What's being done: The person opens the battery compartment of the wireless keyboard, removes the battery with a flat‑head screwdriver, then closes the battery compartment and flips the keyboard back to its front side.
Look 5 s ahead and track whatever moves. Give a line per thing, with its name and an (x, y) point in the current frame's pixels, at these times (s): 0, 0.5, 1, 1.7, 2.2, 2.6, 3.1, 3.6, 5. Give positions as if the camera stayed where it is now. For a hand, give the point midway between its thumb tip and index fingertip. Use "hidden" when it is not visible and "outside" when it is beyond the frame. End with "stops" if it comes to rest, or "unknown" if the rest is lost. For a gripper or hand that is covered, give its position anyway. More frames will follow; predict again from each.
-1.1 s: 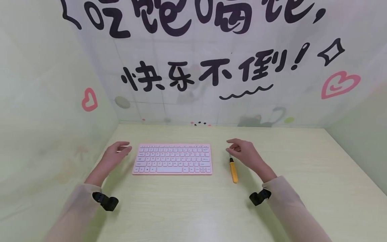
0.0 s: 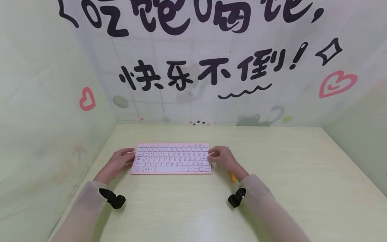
pink wireless keyboard: (172, 159) (172, 159) (172, 159) (174, 156) (172, 153) (172, 152) (172, 152) (172, 149) (164, 141)
left hand: (133, 151) (135, 154) (135, 155) (135, 151) (133, 146) (132, 144) (132, 141) (131, 138) (124, 123)
right hand: (208, 157) (208, 156) (208, 156) (212, 152) (212, 150) (212, 149) (211, 149) (211, 148) (202, 151)

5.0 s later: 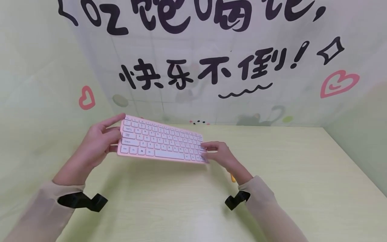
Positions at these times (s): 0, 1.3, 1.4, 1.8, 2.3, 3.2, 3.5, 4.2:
pink wireless keyboard: (163, 141) (161, 137) (162, 136) (164, 135) (164, 129) (171, 120) (174, 118) (183, 117)
left hand: (124, 123) (130, 117) (131, 117) (137, 116) (139, 112) (158, 102) (166, 98) (181, 94)
right hand: (202, 151) (172, 159) (172, 158) (174, 155) (179, 147) (186, 139) (187, 138) (193, 136)

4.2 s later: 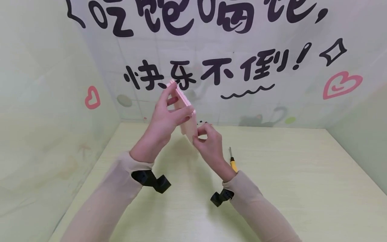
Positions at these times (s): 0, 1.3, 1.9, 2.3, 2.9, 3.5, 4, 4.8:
pink wireless keyboard: (186, 117) (193, 120) (194, 119) (196, 117) (197, 114) (199, 115) (200, 117) (195, 121)
pink battery cover: hidden hidden hidden (198, 86) (204, 80) (210, 82) (213, 84) (214, 89)
left hand: (184, 94) (200, 100) (194, 114) (186, 124) (174, 136) (166, 138) (164, 138) (156, 135)
right hand: (196, 135) (199, 135) (200, 134) (203, 132) (206, 129) (210, 126) (212, 126) (225, 117)

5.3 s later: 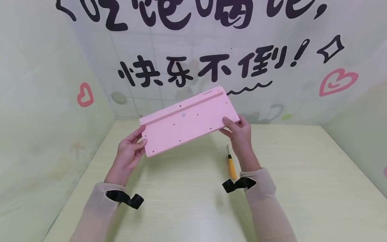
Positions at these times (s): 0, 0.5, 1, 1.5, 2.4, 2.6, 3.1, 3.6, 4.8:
pink wireless keyboard: (189, 122) (184, 128) (183, 134) (179, 143) (178, 154) (177, 155) stops
pink battery cover: (211, 93) (211, 102) (211, 111) (209, 127) (205, 141) (204, 142) stops
left hand: (146, 134) (142, 134) (141, 136) (141, 140) (142, 149) (142, 149) (143, 151) (143, 153) (165, 143)
right hand: (227, 117) (230, 119) (227, 123) (222, 139) (217, 154) (215, 156) (214, 158) stops

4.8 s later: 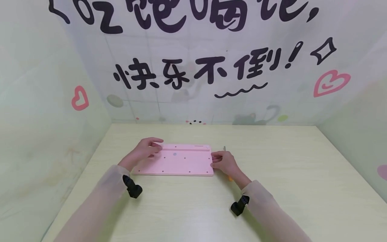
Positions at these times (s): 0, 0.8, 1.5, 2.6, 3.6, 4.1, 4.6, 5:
left hand: (162, 145) (191, 144) (198, 147) (200, 148) (200, 148) (200, 148) stops

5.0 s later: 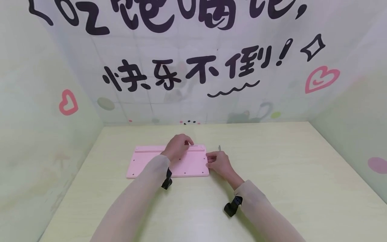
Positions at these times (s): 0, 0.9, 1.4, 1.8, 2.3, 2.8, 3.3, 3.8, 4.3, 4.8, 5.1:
pink battery cover: (195, 147) (187, 143) (182, 142) stops
left hand: (191, 147) (182, 141) (179, 141) (178, 141) (178, 141) (178, 141) (180, 145) (178, 148) stops
right hand: (207, 161) (207, 161) (207, 161) (207, 161) (207, 161) (207, 161) (207, 161) (207, 161) (206, 161) (210, 153) (216, 151)

